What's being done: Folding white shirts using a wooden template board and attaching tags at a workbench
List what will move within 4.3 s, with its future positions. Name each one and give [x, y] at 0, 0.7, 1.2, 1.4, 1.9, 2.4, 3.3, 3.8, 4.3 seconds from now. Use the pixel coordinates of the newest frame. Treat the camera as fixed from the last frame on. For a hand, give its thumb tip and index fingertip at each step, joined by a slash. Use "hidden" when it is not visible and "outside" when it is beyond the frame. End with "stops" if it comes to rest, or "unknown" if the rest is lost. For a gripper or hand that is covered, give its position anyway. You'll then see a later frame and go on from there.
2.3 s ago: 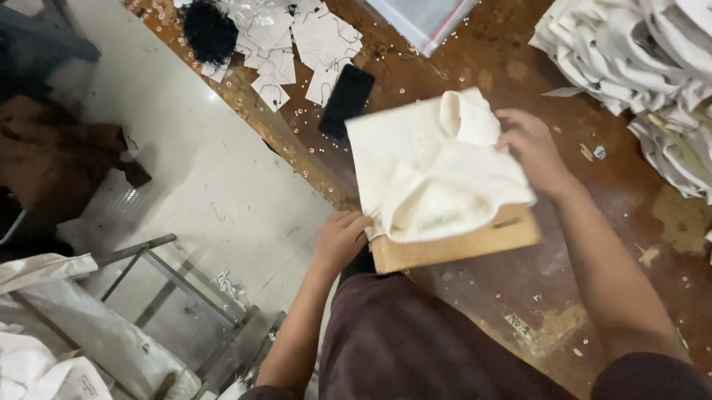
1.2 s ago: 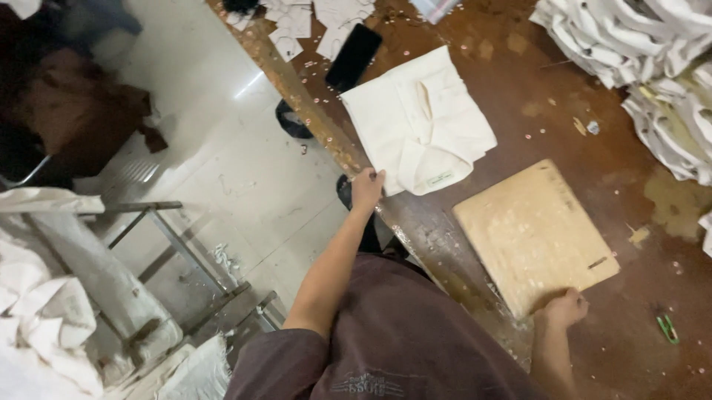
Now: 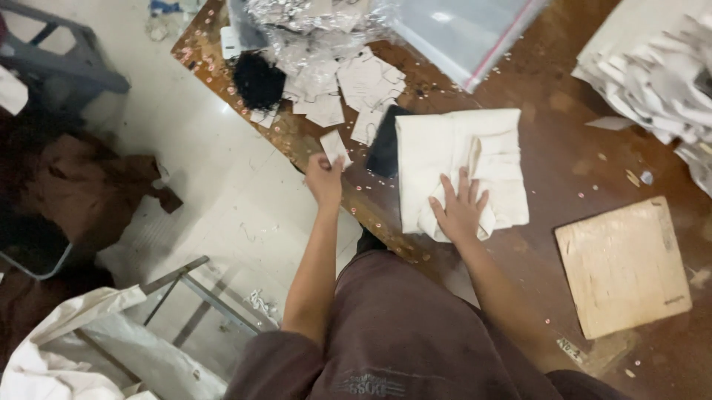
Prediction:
white collared shirt: [461, 172] [471, 181] [471, 181] [471, 181] [471, 181] [471, 173] [467, 173] [473, 184] [474, 185]
white paper tag with string: [335, 149] [492, 273] [479, 285] [473, 283] [486, 272] [482, 261] [477, 298] [465, 301] [451, 284]
left hand: [346, 160]/[333, 160] [495, 285]/[487, 273] [478, 294]/[463, 285] [471, 292]/[455, 280] [477, 286]/[466, 276] [447, 194]/[440, 192] [460, 242]/[459, 234] [465, 245]/[477, 239] [457, 216]/[458, 216]
right hand: [432, 199]/[444, 177] [492, 294]/[482, 280] [484, 284]/[480, 280] [472, 282]/[469, 274] [520, 260]/[518, 261] [480, 216]/[480, 215] [485, 264]/[480, 261] [466, 249]/[461, 251] [457, 270]/[456, 260]

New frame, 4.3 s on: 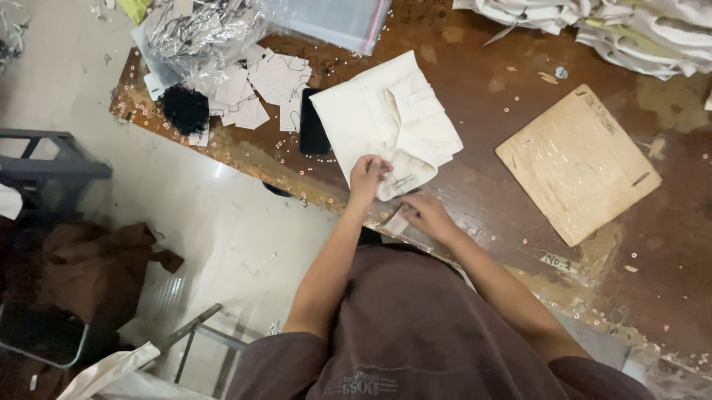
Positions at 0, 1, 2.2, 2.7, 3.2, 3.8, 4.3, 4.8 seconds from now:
white collared shirt: [386, 122] [385, 124] [386, 126] [384, 122] [380, 122] outside outside hidden
white paper tag with string: [397, 221] [417, 205] [402, 210] [401, 204] [405, 149] [405, 149] [405, 149] hidden
left hand: [381, 157]/[384, 157] [406, 189]/[409, 167] [401, 185]/[402, 165] [381, 175]/[371, 165] [363, 160]/[341, 171] outside outside [347, 253]/[341, 239]
right hand: [401, 208]/[399, 200] [413, 187]/[411, 187] [406, 184]/[404, 183] [400, 200]/[419, 190] [395, 100]/[416, 77] outside outside [354, 250]/[341, 234]

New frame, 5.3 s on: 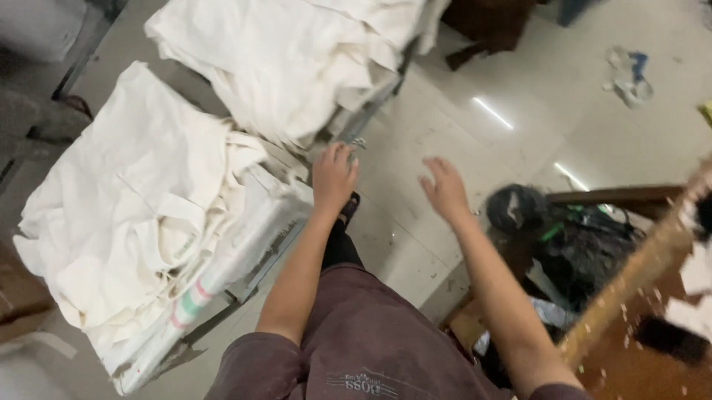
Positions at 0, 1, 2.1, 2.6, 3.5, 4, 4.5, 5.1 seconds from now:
wooden template board: outside outside outside outside outside outside outside [610, 388]
white collared shirt: [295, 56] outside outside outside outside outside outside outside
left hand: [356, 162]/[351, 149] outside outside [597, 348]/[598, 337] outside outside outside [661, 354]/[678, 343]
right hand: [424, 178]/[424, 159] outside outside outside outside outside outside outside

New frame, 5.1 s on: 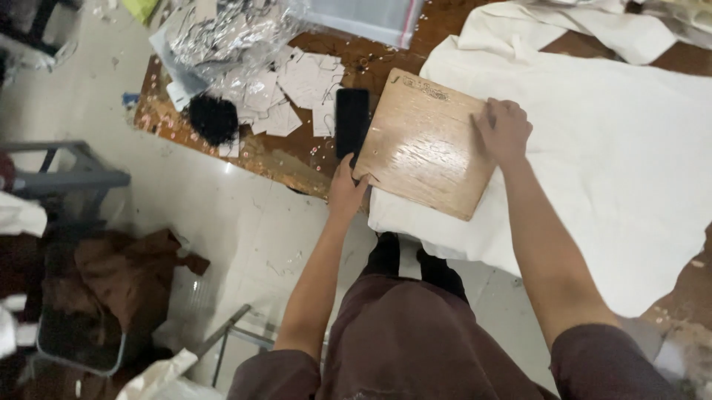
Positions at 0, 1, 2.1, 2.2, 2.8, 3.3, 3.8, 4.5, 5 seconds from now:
wooden template board: [428, 144] [400, 129] stops
white collared shirt: [567, 167] [570, 222] [588, 156] [594, 157] [614, 144] [593, 135] [571, 167] [540, 163] [551, 162]
left hand: [367, 175]/[351, 154] [397, 257]/[376, 223] [453, 217]/[437, 215] [472, 228]/[454, 216] [469, 161]/[469, 146] [515, 23]/[477, 3] [459, 145]/[459, 132] [452, 171]/[445, 165] [488, 147]/[491, 175]
right hand: [481, 116]/[490, 101] [605, 338]/[601, 318] [461, 221]/[481, 201] [475, 215]/[488, 203] outside [700, 82]/outside [646, 241]/[649, 235] [642, 140]/[657, 129] [632, 63]/[663, 43]

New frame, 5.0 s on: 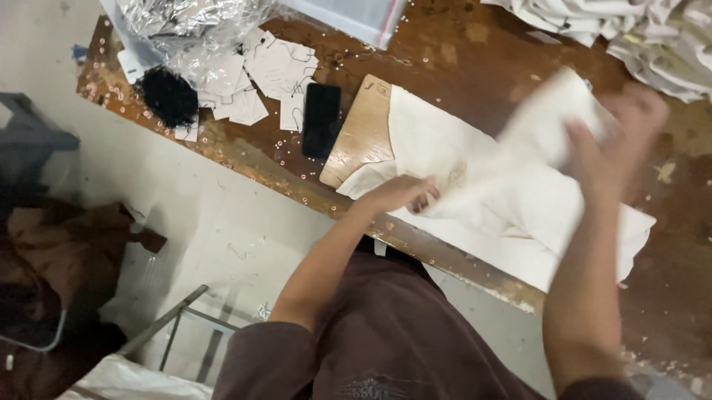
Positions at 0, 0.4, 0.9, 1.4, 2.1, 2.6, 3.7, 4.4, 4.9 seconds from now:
wooden template board: [360, 133] [360, 133] [360, 133] [360, 133] [360, 133] [360, 133] [360, 133] [508, 225] [489, 202]
white collared shirt: [495, 194] [504, 200] [504, 210] [509, 209] [488, 203] [479, 199] [420, 172] [449, 162] [439, 165]
left hand: [435, 178]/[438, 202] [413, 188]/[410, 185] [418, 197]/[418, 173] [460, 213]/[470, 189] [581, 274]/[600, 265] [582, 309]/[605, 294] [371, 202]/[368, 195] [391, 232]/[394, 235] [420, 226]/[400, 220]
right hand: [571, 120]/[599, 104] [478, 101]/[496, 113] [463, 106]/[501, 89] [457, 136]/[477, 114] [643, 260]/[665, 242] [615, 241]/[618, 233] [381, 138]/[380, 134] [502, 113]/[489, 92] [511, 217]/[510, 216]

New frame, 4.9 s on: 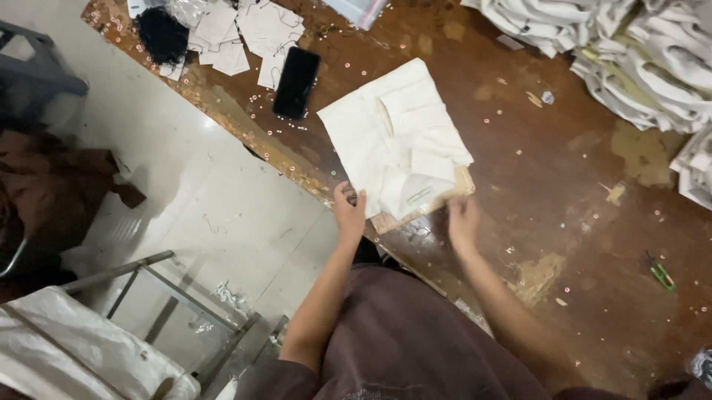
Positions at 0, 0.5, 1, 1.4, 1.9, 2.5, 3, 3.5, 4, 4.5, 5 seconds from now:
wooden template board: [445, 198] [486, 231] [561, 228] stops
white collared shirt: [395, 142] [401, 136] [392, 127] [382, 95] [385, 98] [396, 107] stops
white paper tag with string: hidden hidden hidden [258, 54] [244, 34] [359, 148] [383, 175] [397, 201] [395, 211] [443, 212] [427, 208]
left hand: [362, 191]/[347, 185] [372, 191]/[359, 187] [356, 172]/[346, 168] [258, 56]/[245, 57] [241, 19]/[244, 16] [361, 128]/[370, 127] [396, 159]/[400, 157] [414, 174]/[422, 170] [405, 202]/[418, 196] [390, 175]/[395, 172] [391, 169]/[394, 167]
right hand: [453, 202]/[454, 203] [517, 272]/[518, 276] [407, 163]/[427, 140] [336, 115]/[353, 93] [340, 116]/[357, 94] [357, 153]/[362, 137] [467, 190]/[459, 199] [410, 188]/[417, 185] [470, 197]/[459, 199] [396, 186]/[398, 179] [395, 181]/[406, 178]

